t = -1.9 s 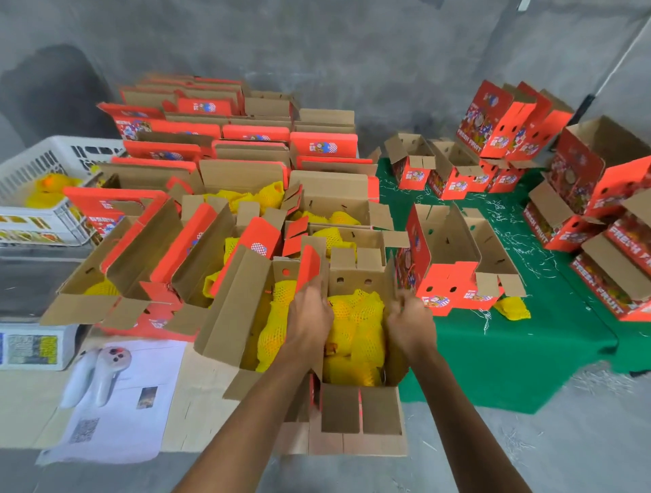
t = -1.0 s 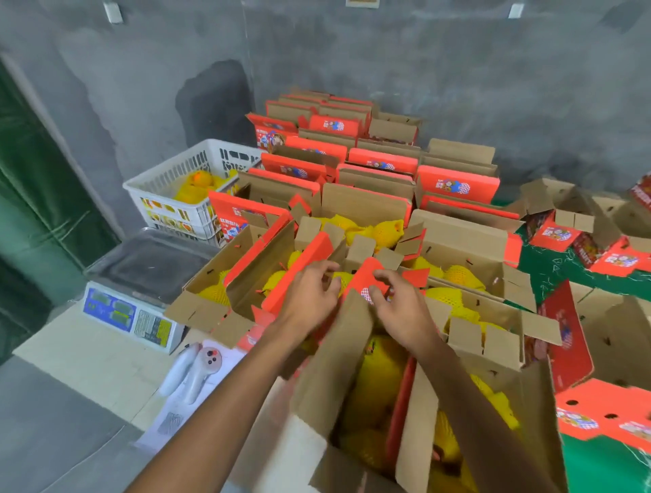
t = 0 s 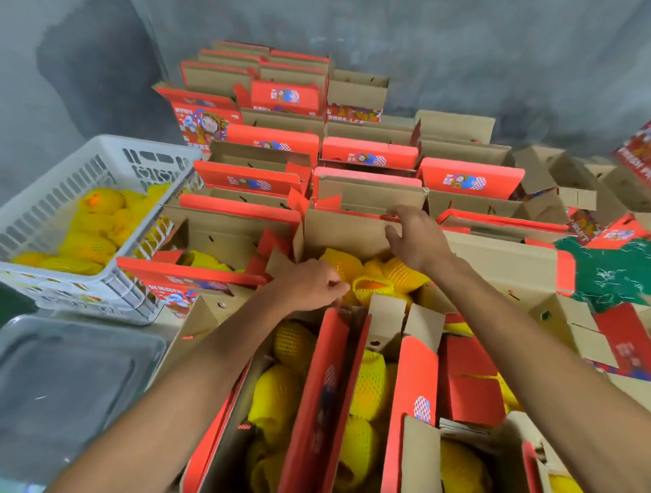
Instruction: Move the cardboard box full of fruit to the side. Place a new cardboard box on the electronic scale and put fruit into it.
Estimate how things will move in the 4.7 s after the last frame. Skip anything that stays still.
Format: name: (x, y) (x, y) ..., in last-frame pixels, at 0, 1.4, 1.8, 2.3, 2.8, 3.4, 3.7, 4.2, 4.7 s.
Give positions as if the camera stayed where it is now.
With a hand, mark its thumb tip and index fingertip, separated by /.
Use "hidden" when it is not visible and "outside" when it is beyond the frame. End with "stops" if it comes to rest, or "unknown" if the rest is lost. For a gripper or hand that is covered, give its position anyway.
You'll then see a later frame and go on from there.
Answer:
red cardboard fruit box with cord handle: (361, 269) (358, 222) (278, 225) outside outside outside outside outside outside
fruit in yellow foam net: (372, 291) (392, 217) (296, 221) outside outside outside outside outside outside
fruit in yellow foam net: hidden (276, 192) (96, 164) outside outside outside outside outside outside
fruit in yellow foam net: (407, 273) (447, 196) (398, 193) outside outside outside outside outside outside
fruit in yellow foam net: (341, 266) (339, 180) (213, 154) outside outside outside outside outside outside
left hand: (343, 283)/(324, 301) (331, 238)/(317, 232) (225, 269)/(209, 241) outside outside outside outside outside outside
right hand: (389, 229)/(390, 215) (380, 128)/(391, 119) (287, 54)/(304, 25) outside outside outside outside outside outside

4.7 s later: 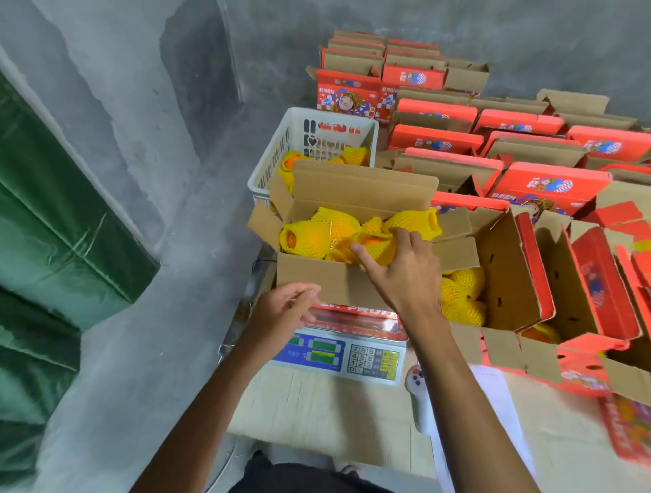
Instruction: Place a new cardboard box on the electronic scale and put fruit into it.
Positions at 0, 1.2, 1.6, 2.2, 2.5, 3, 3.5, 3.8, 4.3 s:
fruit in yellow foam net: (374, 247) (295, 295) (252, 323) (202, 321) (190, 321) (196, 330) (220, 288) (216, 269) (221, 284)
fruit in yellow foam net: (305, 239) (305, 239) (305, 239) (305, 239) (302, 236) (303, 234) (291, 231) (233, 299) (217, 321)
left hand: (309, 292)/(320, 289) (267, 283)/(286, 284) (233, 295)/(267, 301) (186, 310)/(205, 303) (166, 301)/(211, 305) (174, 309)/(205, 315) (205, 286)/(235, 292) (224, 282)/(241, 275) (205, 293)/(245, 286)
right hand: (358, 244)/(394, 236) (270, 310)/(299, 271) (272, 310)/(261, 295) (301, 245)/(307, 235) (291, 233)/(323, 218) (284, 236)/(317, 222) (279, 242)/(297, 203) (222, 327)/(219, 263) (244, 286)/(247, 248)

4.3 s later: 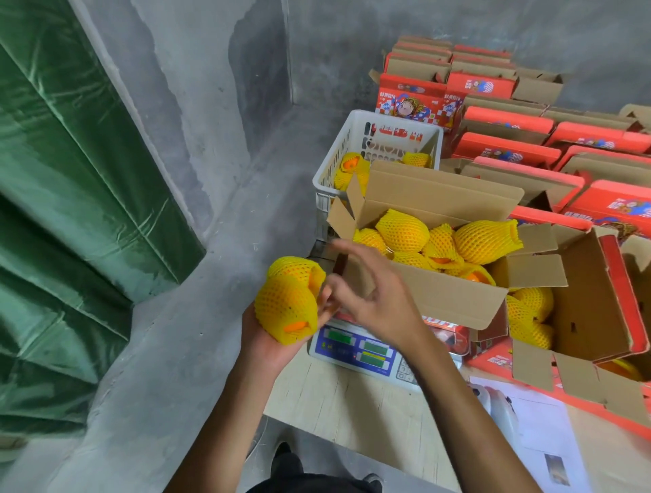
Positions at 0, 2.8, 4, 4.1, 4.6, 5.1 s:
fruit in yellow foam net: (297, 274) (245, 268) hidden hidden hidden hidden
fruit in yellow foam net: (286, 309) (242, 318) (367, 162) (375, 169) (374, 180) hidden
fruit in yellow foam net: (486, 241) (303, 287) (382, 193) (389, 200) (396, 206) hidden
left hand: (285, 281)/(317, 279) (243, 273)/(281, 283) (368, 143)/(373, 163) (375, 149)/(381, 172) (377, 159)/(374, 177) (351, 152)/(366, 166)
right hand: (331, 278)/(335, 242) (348, 245)/(343, 235) (367, 141)/(368, 147) (376, 149)/(377, 157) (387, 159)/(386, 170) (388, 134)/(382, 161)

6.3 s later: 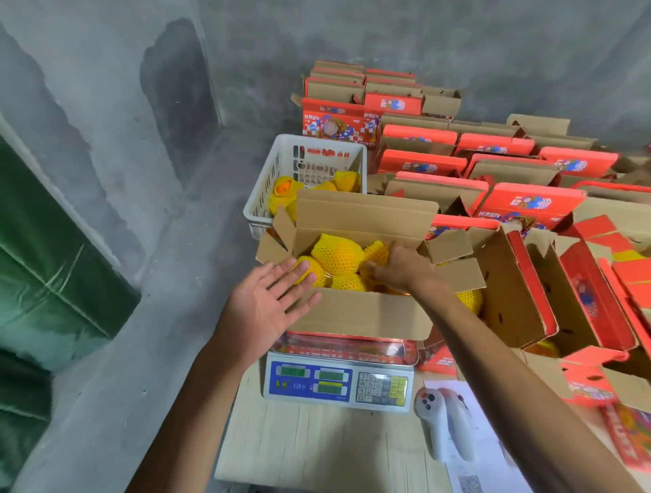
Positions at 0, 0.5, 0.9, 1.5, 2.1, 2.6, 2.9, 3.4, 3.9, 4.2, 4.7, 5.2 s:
fruit in yellow foam net: (376, 259) (380, 255) (353, 270) (300, 312) (263, 326) (234, 333) (227, 333) (217, 333) (222, 334) (211, 329) (153, 287) (159, 224)
fruit in yellow foam net: (338, 254) (338, 254) (338, 254) (338, 254) (338, 254) (338, 254) (333, 251) (331, 242) (310, 269) (274, 282) (204, 256) (212, 194)
left hand: (277, 265)/(299, 263) (284, 288)/(307, 287) (300, 277)/(315, 271) (283, 276)/(303, 275) (251, 291)/(275, 289) (215, 313)/(228, 310) unknown
right hand: (367, 261)/(392, 254) (367, 258)/(399, 242) (346, 273)/(366, 251) (318, 280)/(314, 290) (326, 276)/(321, 296) (335, 255)/(353, 248) (319, 251)/(363, 253) (311, 241)/(354, 230) (294, 271)/(329, 249) (259, 295)/(292, 263) (210, 235)/(207, 245) (239, 178)/(235, 190)

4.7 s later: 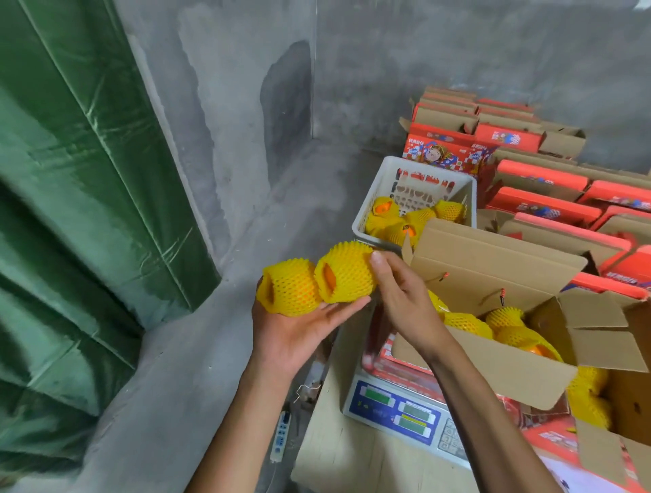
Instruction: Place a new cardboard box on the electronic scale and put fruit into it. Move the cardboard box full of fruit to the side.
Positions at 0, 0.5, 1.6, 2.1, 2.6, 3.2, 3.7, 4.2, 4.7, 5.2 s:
red cardboard fruit box with cord handle: (483, 323) (483, 323) (483, 323) (483, 323) (483, 323) (471, 329) (470, 323) (538, 259) outside outside
fruit in yellow foam net: (290, 288) (307, 232) (407, 215) (407, 230) (407, 230) (407, 230) (407, 230) hidden hidden hidden
fruit in yellow foam net: (347, 271) (358, 209) (439, 238) (447, 238) hidden hidden hidden hidden hidden hidden
left hand: (296, 273)/(336, 277) (315, 210)/(354, 213) (421, 193)/(414, 203) (402, 232)/(391, 213) (432, 216)/(435, 218) (509, 338)/(501, 327) (500, 346)/(499, 344) (577, 295)/(574, 295) outside outside
right hand: (370, 256)/(357, 263) (386, 203)/(378, 213) (434, 240)/(434, 225) (442, 226)/(443, 224) (472, 220)/(479, 243) (514, 272)/(531, 282) (515, 267)/(520, 269) (617, 192)/(623, 194) outside outside

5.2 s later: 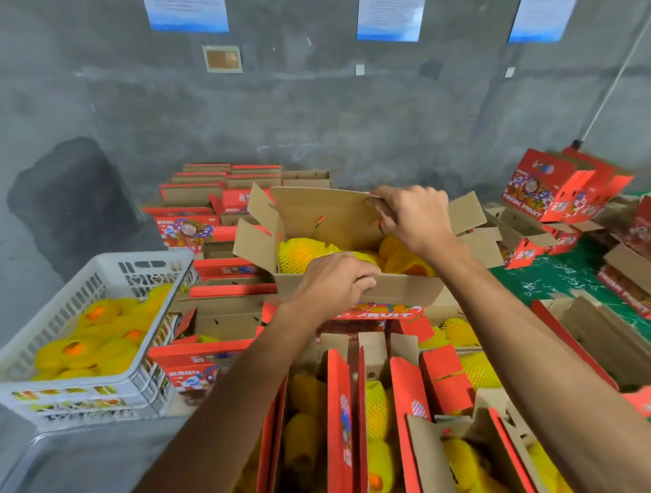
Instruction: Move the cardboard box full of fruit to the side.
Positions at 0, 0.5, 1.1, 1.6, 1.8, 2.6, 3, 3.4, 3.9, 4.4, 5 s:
red cardboard fruit box with cord handle: (351, 256) (358, 281) (339, 298) (336, 295) (335, 301) (351, 290) (346, 294) (345, 286) (349, 295) (347, 302) (348, 306)
left hand: (373, 276)/(367, 281) (384, 298)/(379, 304) (360, 309)/(349, 313) (353, 301)/(345, 306) (348, 301)/(339, 307) (369, 296)/(365, 299) (362, 304)/(354, 310) (360, 294)/(353, 298) (365, 305)/(361, 306) (358, 304)/(355, 308) (354, 300)/(358, 301)
right hand: (374, 198)/(375, 193) (382, 230)/(383, 227) (352, 241)/(354, 239) (345, 236)/(346, 236) (343, 245)/(340, 241) (363, 233)/(372, 239) (356, 233)/(356, 232) (355, 221)/(362, 223) (357, 237)/(358, 237) (354, 245)/(355, 244) (352, 252)/(359, 254)

